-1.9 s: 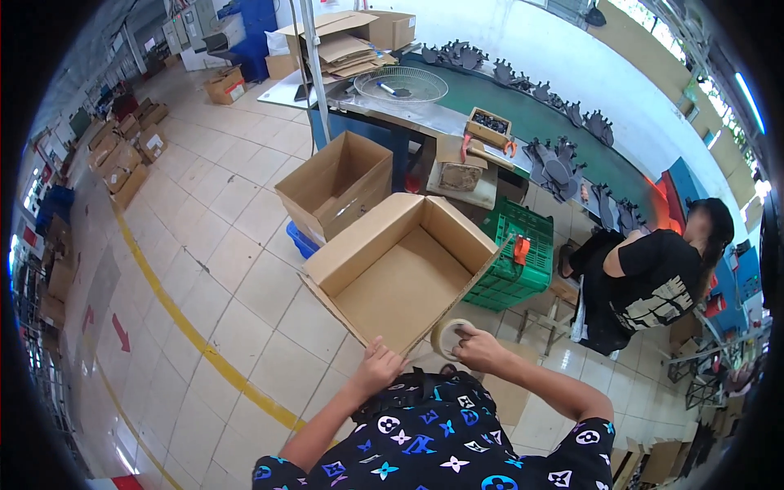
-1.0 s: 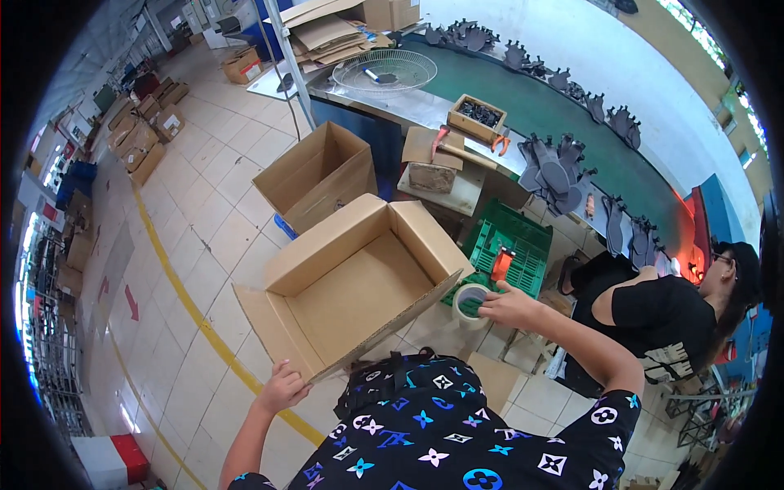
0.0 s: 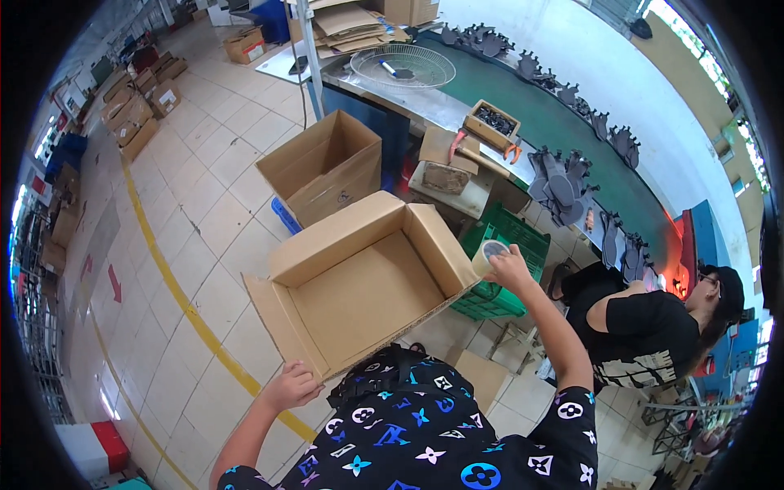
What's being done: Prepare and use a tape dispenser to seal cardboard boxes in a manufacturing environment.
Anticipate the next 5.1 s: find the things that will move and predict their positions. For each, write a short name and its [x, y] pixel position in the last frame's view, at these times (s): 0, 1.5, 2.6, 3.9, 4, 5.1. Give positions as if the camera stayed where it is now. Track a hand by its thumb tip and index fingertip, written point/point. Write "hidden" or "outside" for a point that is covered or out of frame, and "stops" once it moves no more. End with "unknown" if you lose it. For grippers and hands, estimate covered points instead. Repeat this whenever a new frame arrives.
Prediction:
open cardboard box: [358, 287] [355, 282] [375, 258] [354, 278] [360, 269] [350, 254]
roll of clear packing tape: [491, 258] [492, 262] [496, 290] [485, 299] [482, 304] [441, 322]
left hand: [321, 389]/[313, 388] [268, 408]/[269, 401] [487, 264]/[491, 258] [468, 320]/[464, 317] [467, 320]/[463, 317] [427, 335]/[418, 338]
right hand: [484, 280]/[495, 267] [482, 279]/[492, 275] [476, 301]/[486, 305] [466, 325]/[482, 318] [466, 325]/[483, 320] [467, 344]/[452, 335]

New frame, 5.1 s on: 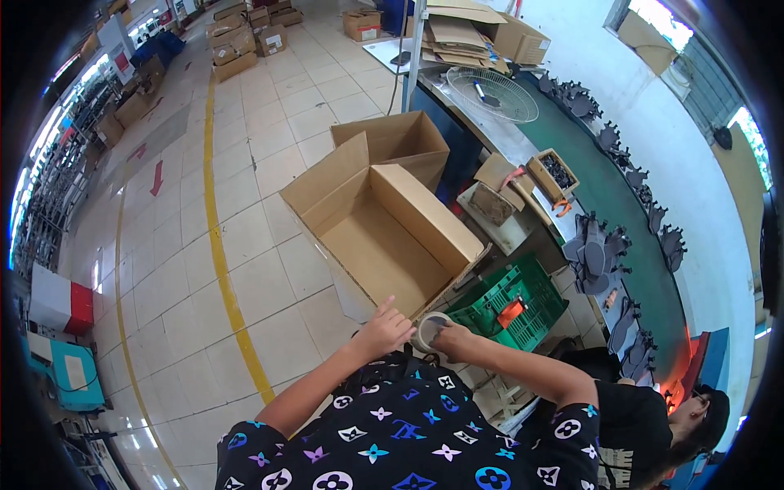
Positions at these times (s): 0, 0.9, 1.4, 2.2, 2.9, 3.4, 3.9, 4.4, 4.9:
open cardboard box: [380, 235] [379, 243] [377, 248] [371, 252] [388, 243] [416, 203] [382, 223] [383, 235] [354, 226]
roll of clear packing tape: [432, 332] [505, 270] [494, 269] [496, 271] [494, 285] [487, 289] [499, 285] [497, 266] [418, 313]
left hand: [413, 331]/[403, 330] [379, 347]/[369, 345] [369, 355]/[360, 351] [455, 325]/[457, 300] [291, 271]/[292, 265] [491, 261]/[497, 253] [473, 270]/[472, 256] [472, 285]/[465, 277] [390, 331]/[381, 327]
right hand: [447, 363]/[437, 348] [500, 297]/[507, 280] [486, 294]/[499, 284] [492, 293]/[497, 289] [483, 305]/[491, 303] [478, 303]/[478, 299] [483, 300]/[489, 296] [483, 286]/[492, 284] [408, 335]/[421, 331]

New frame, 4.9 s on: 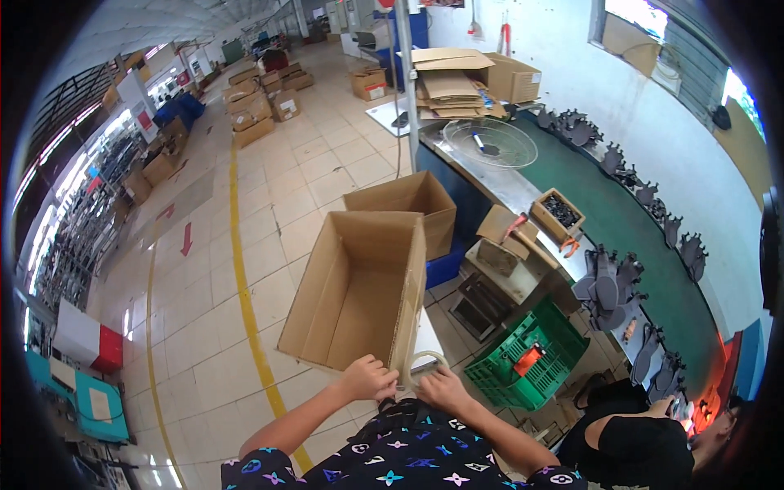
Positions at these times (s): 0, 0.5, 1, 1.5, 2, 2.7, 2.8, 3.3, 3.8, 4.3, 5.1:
open cardboard box: [360, 294] [346, 296] [348, 305] [341, 307] [347, 302] [352, 297] [352, 298] [350, 293] [350, 301] stops
roll of clear packing tape: [425, 370] [413, 362] [389, 388] [439, 334] [476, 255] [456, 239] [452, 236] [448, 240] [449, 238] [446, 233] [449, 227]
left hand: [397, 388]/[389, 384] [385, 373]/[378, 374] [364, 385]/[359, 386] [335, 396]/[330, 396] [330, 404]/[322, 405] [339, 405]/[329, 405] [339, 401]/[328, 401] [426, 337]/[423, 316] [444, 293]/[439, 270] [395, 356]/[391, 337] [416, 329]/[411, 304]
right hand: [416, 391]/[428, 387] [403, 385]/[406, 372] [393, 402]/[397, 390] [466, 351]/[446, 340] [487, 275]/[485, 259] [458, 258]/[463, 248] [454, 255]/[459, 247] [453, 259]/[457, 249] [453, 258]/[458, 248] [453, 253]/[457, 242] [455, 246]/[458, 237]

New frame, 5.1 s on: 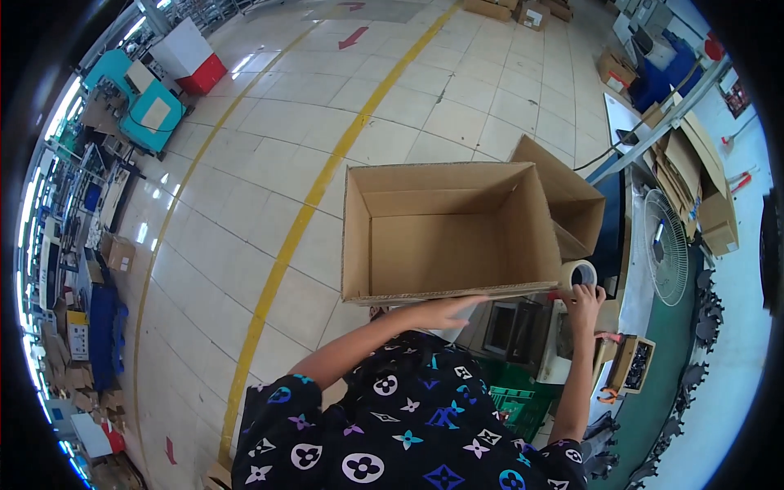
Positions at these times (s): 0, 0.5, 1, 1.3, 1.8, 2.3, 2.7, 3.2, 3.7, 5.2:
open cardboard box: [446, 235] [450, 244] [445, 246] [456, 245] [444, 250] [471, 246] [470, 256] [476, 263] [470, 266] [456, 259]
roll of clear packing tape: [578, 278] [567, 288] [561, 300] [523, 331] [507, 341] [511, 358] [446, 356] [448, 357] [478, 369] [470, 360]
left hand: [465, 321]/[485, 299] [326, 261]/[329, 247] [538, 309]/[529, 304] [485, 337]/[489, 332] [480, 356]/[465, 347] [490, 356]/[482, 345] [415, 352]/[413, 343] [404, 341]/[402, 333] [393, 340]/[391, 331] [417, 350]/[427, 338]
right hand: [564, 295]/[574, 294] [550, 304]/[558, 304] [543, 312]/[549, 314] [503, 338]/[513, 344] [482, 351]/[495, 356] [486, 362]/[500, 371] [423, 366]/[435, 364] [431, 368]/[435, 364] [454, 385]/[461, 377] [455, 377]/[458, 374]

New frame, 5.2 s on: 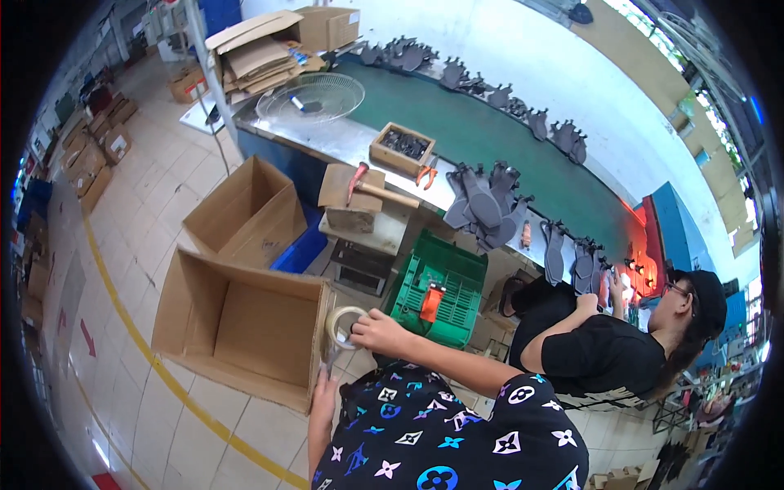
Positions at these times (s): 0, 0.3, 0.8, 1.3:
left hand: [333, 376]/[328, 363] [353, 366]/[344, 357] [340, 333]/[342, 329] [338, 345]/[340, 336]
right hand: [365, 343]/[360, 341] [366, 338]/[365, 335] [405, 293]/[402, 273] [524, 233]/[528, 240]

